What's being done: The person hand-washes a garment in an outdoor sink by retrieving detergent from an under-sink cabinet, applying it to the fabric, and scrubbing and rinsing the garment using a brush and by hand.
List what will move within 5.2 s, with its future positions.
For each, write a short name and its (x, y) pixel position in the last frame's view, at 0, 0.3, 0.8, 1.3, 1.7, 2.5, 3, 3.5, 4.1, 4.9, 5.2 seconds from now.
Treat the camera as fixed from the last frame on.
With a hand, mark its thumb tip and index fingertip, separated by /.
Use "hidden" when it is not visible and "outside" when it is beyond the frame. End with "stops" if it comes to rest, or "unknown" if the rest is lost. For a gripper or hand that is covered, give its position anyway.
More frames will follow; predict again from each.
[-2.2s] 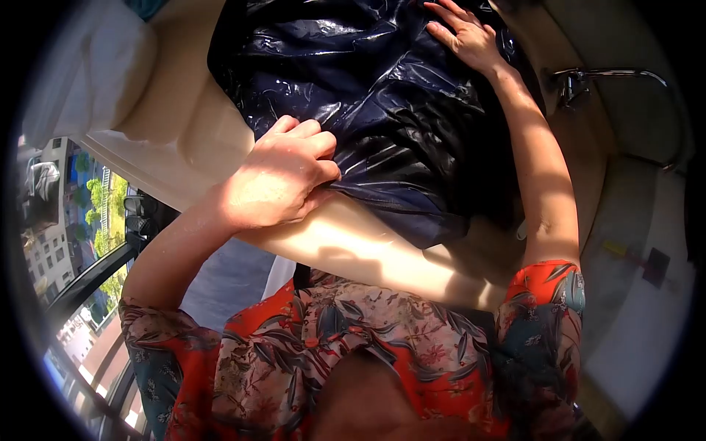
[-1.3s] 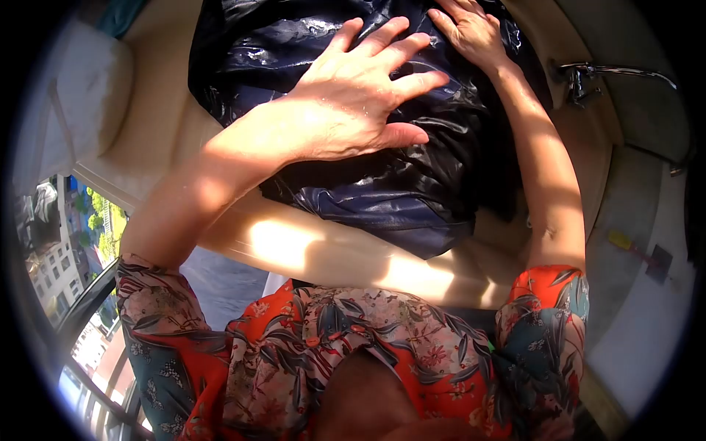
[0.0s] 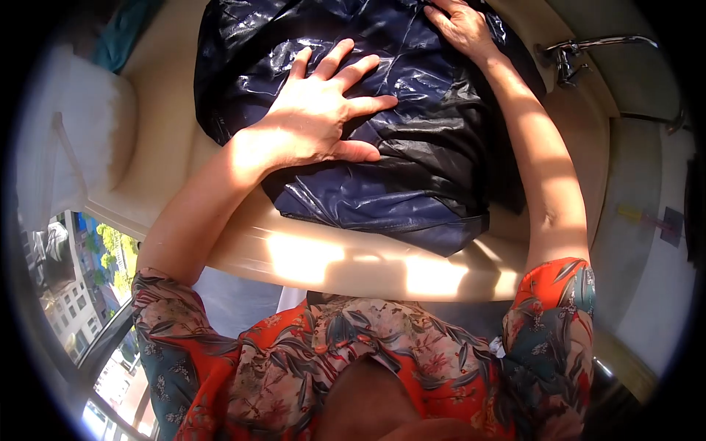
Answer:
dark navy garment: (370, 121) (355, 66) (303, 2) outside stops
white cabinet door: hidden hidden hidden (317, 143) (317, 143) (321, 128) (298, 154) (304, 169) (334, 174) (347, 178) (354, 178)
left hand: (371, 157)/(389, 99) (345, 120)/(361, 63) (181, 83)/(179, 57) (174, 54)/(171, 39) (233, 148)/(237, 132) (376, 150)/(366, 137) (346, 214)/(338, 204) (315, 227)/(303, 221) (320, 229)/(309, 225) (320, 242)/(307, 239) (322, 242)/(309, 238)
right hand: (428, 9)/outside (473, 42)/(469, 24) (520, 153)/(518, 143) (510, 124)/(506, 115) (534, 127)/(526, 117) (514, 147)/(517, 131) (514, 139)/(513, 127) (383, 176)/(378, 175) (365, 96)/(364, 96) (357, 94)/(356, 93) (355, 95)/(355, 93)

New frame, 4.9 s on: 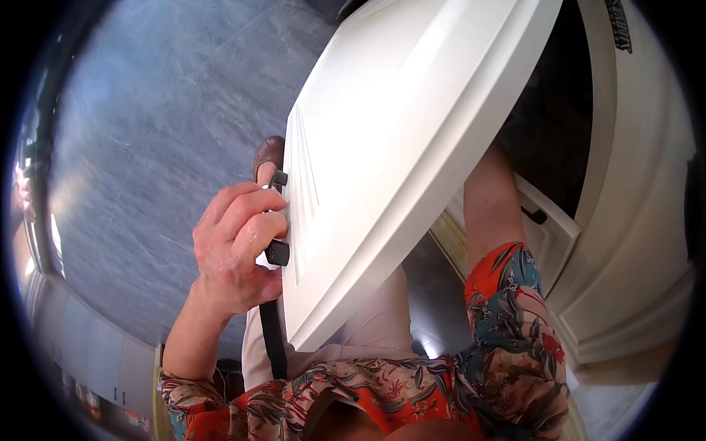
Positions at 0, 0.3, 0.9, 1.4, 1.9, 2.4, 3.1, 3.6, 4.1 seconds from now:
white cabinet door: (397, 149) (405, 158) (340, 89) (387, 47) (376, 52) stops
purple detergent bottle: hidden hidden (392, 139) (454, 293) (468, 415) hidden hidden hidden hidden
white bottle cap: hidden hidden (448, 103) (449, 224) (421, 242) hidden hidden hidden hidden
left hand: (293, 244)/(276, 229) (298, 247)/(283, 230) (303, 202)/(299, 184) (423, 175)/(429, 153) (357, 364)/(346, 335) unknown
right hand: (455, 62)/(454, 60) (453, 61)/(454, 59) (388, 153)/(394, 145) (412, 284)/(415, 272) (401, 348)/(396, 323) unknown

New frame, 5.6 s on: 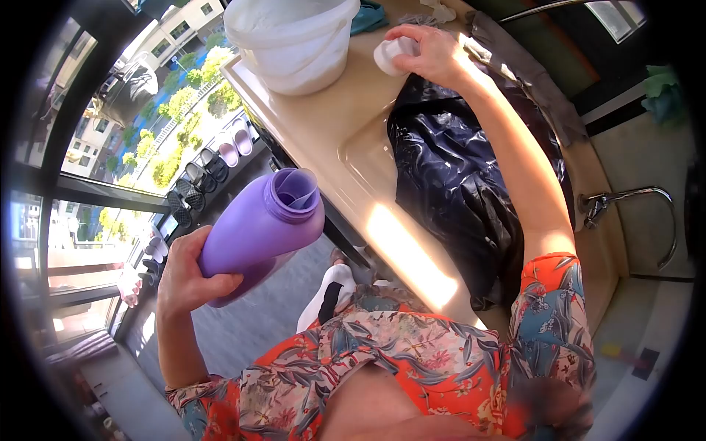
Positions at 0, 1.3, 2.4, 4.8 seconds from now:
purple detergent bottle: (259, 237) (294, 126) (303, 122) (381, 3)
white bottle cap: (394, 55) (410, 54) stops
left hand: (235, 277)/(229, 250) (357, 131)/(343, 78) (358, 122)/(366, 78) outside
right hand: (396, 62)/(389, 39) (453, 111)/(409, 101) (448, 123)/(415, 111) (450, 159)/(464, 127)

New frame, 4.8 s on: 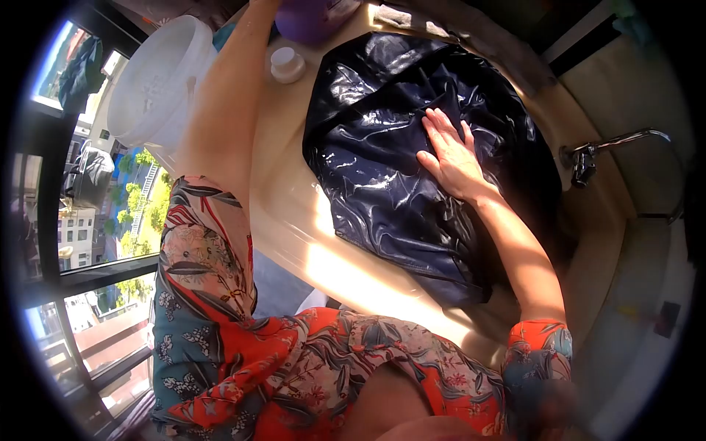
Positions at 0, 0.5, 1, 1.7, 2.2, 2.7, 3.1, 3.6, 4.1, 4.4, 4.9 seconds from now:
dark navy garment: (425, 165) (436, 170) (446, 169) (447, 170) (450, 172) (460, 174) (461, 173) (458, 171) (457, 174) (463, 171) (456, 179)
purple detergent bottle: (312, 17) (384, 41) stops
left hand: outside (391, 244)/(409, 211) (399, 260)/(414, 233) (406, 256)/(422, 228) (408, 254)/(421, 228) (402, 249)/(406, 225) (398, 246)/(402, 222) (410, 243)/(413, 219) stops
right hand: (421, 155)/(427, 118) (416, 174)/(424, 139) (419, 188)/(421, 145) (445, 95)/(454, 84) (434, 167)/(439, 135) (436, 188)/(436, 152) (449, 189)/(460, 152) (485, 103)/(502, 93) (469, 115)/(479, 95) (436, 138)/(437, 111) (491, 136)/(499, 117)

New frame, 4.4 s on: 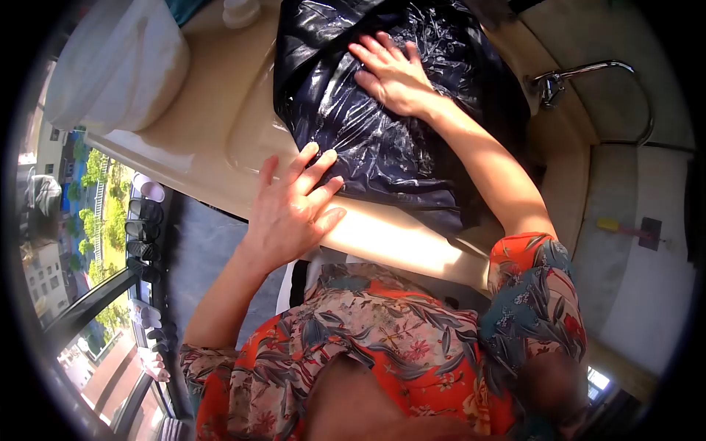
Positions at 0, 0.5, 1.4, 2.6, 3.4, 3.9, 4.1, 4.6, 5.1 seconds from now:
dark navy garment: (397, 110) (390, 120) (382, 119) (374, 112) (376, 119) (398, 140) (393, 150) (389, 151) (338, 140)
white scrub brush with blue bristles: hidden hidden hidden (521, 209) (521, 209) (513, 218) (511, 220) (524, 208) (351, 80)
left hand: (341, 210)/(339, 182) (340, 209)/(338, 185) (350, 124)/(345, 72) (320, 132)/(315, 64) (316, 118)/(316, 60) (320, 111)/(328, 57) (312, 108)/(324, 56) (335, 140)/(340, 98) (321, 234)/(325, 220)
right hand: (358, 77)/(356, 44) (429, 65)/(437, 43) (394, 60)/(401, 37) (335, 171)/(337, 116) (356, 182)/(363, 125) (508, 207)/(512, 197) (504, 234)/(511, 216) (517, 207)/(522, 176) (367, 93)/(361, 48)

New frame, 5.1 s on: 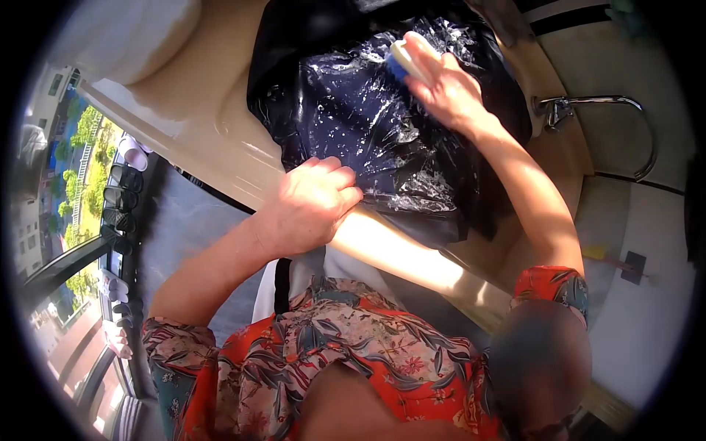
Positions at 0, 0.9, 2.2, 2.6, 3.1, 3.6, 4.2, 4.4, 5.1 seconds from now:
dark navy garment: (386, 121) (377, 107) (388, 95) (379, 101) (395, 90) (398, 96) (351, 135) (351, 141) (381, 132)
white scrub brush with blue bristles: (406, 66) (469, 37) (439, 51) (418, 42) (329, 135) (433, 71) (447, 78) (443, 72) (467, 68)
left hand: (353, 213)/(359, 199) (348, 205)/(353, 193) (314, 193)/(319, 185) (317, 192)/(322, 184) (313, 194)/(318, 185) (318, 193)/(324, 183) (274, 191)/(276, 186) (279, 134)/(289, 119) (281, 94)/(316, 80)
right hand: (410, 83)/(413, 39) (453, 28)/(464, 7) (409, 58)/(419, 47) (409, 46)/(415, 17) (351, 142)/(340, 92) (422, 82)/(427, 48) (425, 41)/(435, 23) (427, 32)/(439, 22) (462, 64)/(475, 47)

